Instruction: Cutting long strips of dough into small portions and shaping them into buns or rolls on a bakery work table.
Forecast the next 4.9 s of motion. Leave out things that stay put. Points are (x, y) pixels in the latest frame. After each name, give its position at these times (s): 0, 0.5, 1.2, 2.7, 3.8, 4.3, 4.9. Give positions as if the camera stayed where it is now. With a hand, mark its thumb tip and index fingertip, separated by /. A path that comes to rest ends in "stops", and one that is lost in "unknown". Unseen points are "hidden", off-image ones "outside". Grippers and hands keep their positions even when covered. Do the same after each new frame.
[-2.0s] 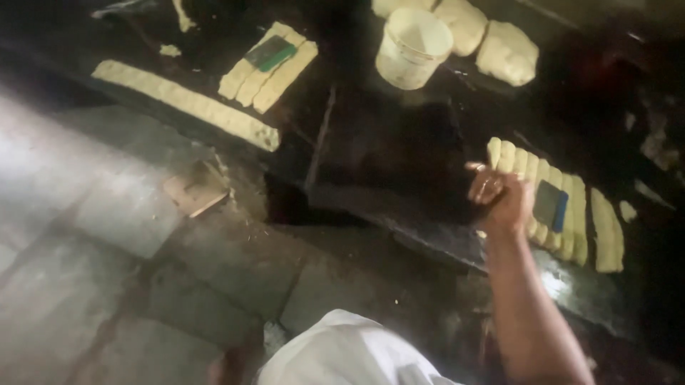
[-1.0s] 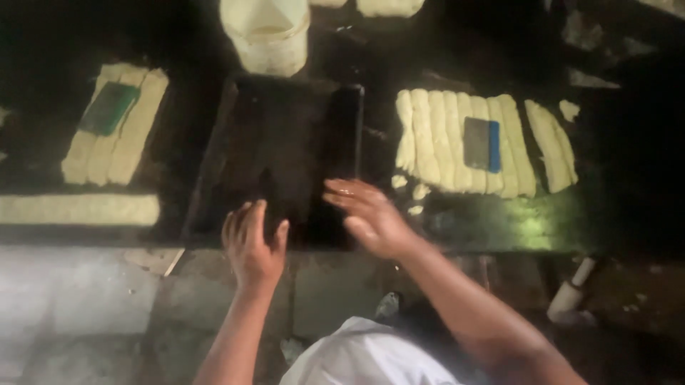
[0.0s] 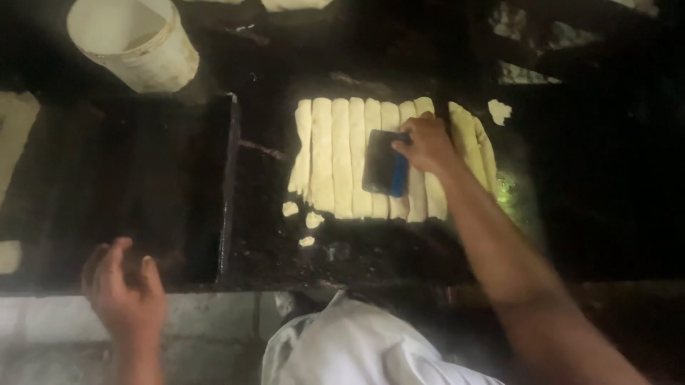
blue-handled dough scraper: (386, 164) (386, 145) stops
long dough strip: (433, 176) (434, 153) (533, 262) (492, 245) (488, 249) (463, 245) (441, 238)
left hand: (147, 259)/(127, 247) (300, 223)/(292, 201) (443, 263)/(450, 240) (439, 249)/(435, 250) (416, 249)/(410, 245) (376, 245)/(375, 239) (326, 239)/(328, 235)
right hand: (396, 147)/(403, 137) (422, 98)/(423, 77) (633, 270)/(646, 245) (483, 265)/(491, 242) (426, 278)/(429, 252) (385, 281)/(389, 255) (338, 280)/(351, 239)

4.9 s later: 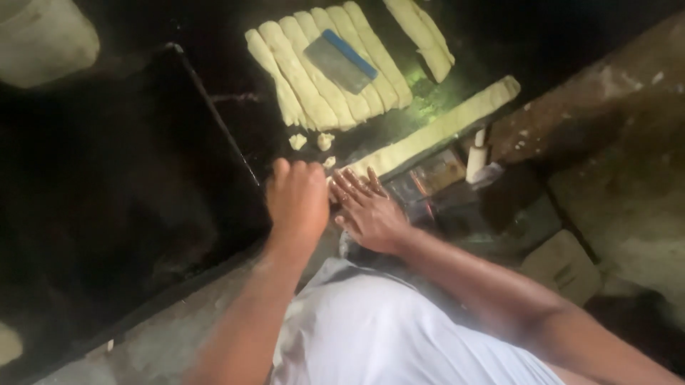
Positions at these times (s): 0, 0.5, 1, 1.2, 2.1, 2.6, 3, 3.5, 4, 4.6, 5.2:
blue-handled dough scraper: (340, 61) (340, 61) (340, 61) (337, 46) (272, 70) (248, 177) (231, 167) (299, 109) (375, 128) (357, 162) (470, 118)
left hand: (315, 182)/(316, 178) (291, 170)/(282, 151) (328, 126)/(330, 110) (334, 86)/(363, 62) (254, 99)/(247, 93) (249, 203)/(244, 203) (233, 188)/(232, 198) (288, 105)/(288, 118) (361, 128)/(359, 118) (313, 176)/(309, 165) (325, 172)/(320, 167)
right hand: (341, 217)/(338, 175) (389, 199)/(381, 193) (487, 133)/(482, 139) (496, 124)/(490, 112) (439, 122)/(412, 116) outside (391, 21)/(336, 37) (393, 93)/(376, 94) (384, 129)/(380, 119) (371, 150)/(369, 108) (462, 107)/(464, 74)

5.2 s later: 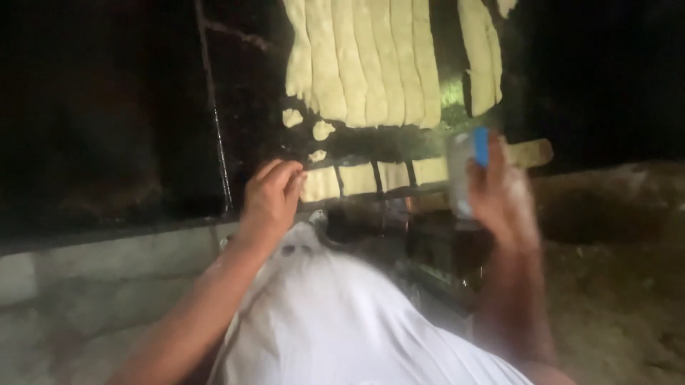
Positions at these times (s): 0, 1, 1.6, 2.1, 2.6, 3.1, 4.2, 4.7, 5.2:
blue-handled dough scraper: (468, 174) (566, 83) (400, 43) stops
small dough portion: (320, 184) (320, 184) (319, 182) (330, 205) (318, 143) (277, 159) (281, 167) (299, 166) (334, 160)
left hand: (300, 171)/(297, 164) (310, 175)/(307, 164) (318, 190)/(315, 182) (308, 185)/(300, 172) (293, 157)/(304, 149) (259, 142)/(252, 119) (269, 174)/(235, 126) (304, 163)/(318, 143) (327, 165)/(327, 151)
right hand: (465, 158)/(481, 126) (577, 83)/(617, 50) (362, 188)/(351, 152) (346, 198)/(344, 188) (346, 149)/(339, 138) (300, 161)/(303, 141) (306, 187)/(303, 178) (311, 169)/(312, 135) (342, 147)/(337, 135)

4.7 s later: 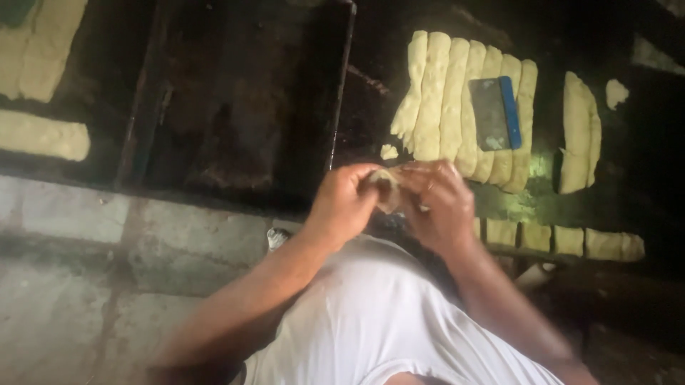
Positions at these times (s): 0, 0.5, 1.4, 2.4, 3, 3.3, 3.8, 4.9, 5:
small dough portion: (383, 187) (415, 191) (363, 187) (303, 193) (298, 191) stops
small dough portion: (428, 218) (428, 218) (428, 218) (428, 218) (408, 224) (356, 182) (369, 186) (403, 193) (393, 190)
left hand: (386, 187)/(402, 174) (408, 194)/(411, 182) (362, 195)/(360, 191) (312, 195)/(313, 191) (385, 222)/(383, 181) (356, 188)/(359, 186) (377, 205)/(377, 190) (399, 208)/(396, 182) (388, 207)/(401, 193)
right hand: (388, 194)/(399, 166) (420, 183)/(419, 172) (369, 190)/(357, 164) (427, 178)/(424, 170) (422, 234)/(421, 222) (387, 157)/(378, 140) (373, 185)/(379, 156) (416, 181)/(417, 179) (407, 201)/(405, 199)

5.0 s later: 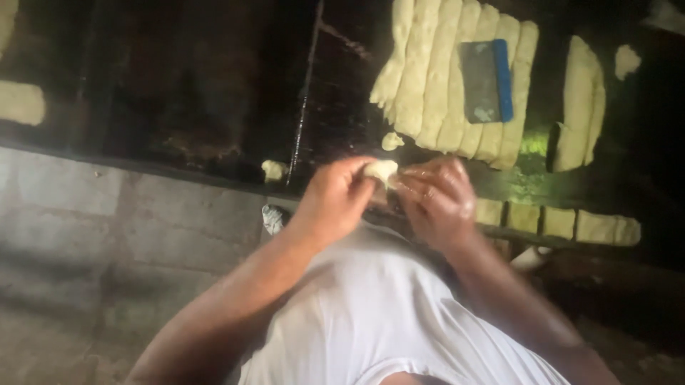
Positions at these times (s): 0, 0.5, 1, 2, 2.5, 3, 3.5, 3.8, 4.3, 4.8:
small dough portion: (381, 171) (312, 169) (246, 172) (251, 171) stops
small dough portion: hidden hidden hidden (454, 204) (352, 131) (371, 154) (392, 172) (402, 172) (337, 159) (245, 165)
left hand: (377, 189)/(392, 174) (327, 177)/(316, 185) (239, 154)/(241, 145) (311, 148)/(306, 132) (356, 140)/(356, 128) (372, 166)/(373, 163) (379, 168)/(385, 155) (392, 185)/(376, 180) (336, 164)/(342, 145) (223, 153)/(195, 118)
right hand: (398, 183)/(395, 180) (335, 174)/(320, 147) (308, 186)/(311, 172) (459, 208)/(469, 204) (400, 150)/(401, 140) (377, 153)/(377, 141) (408, 176)/(408, 170) (414, 175)/(410, 161) (355, 184)/(363, 170) (273, 160)/(277, 148)

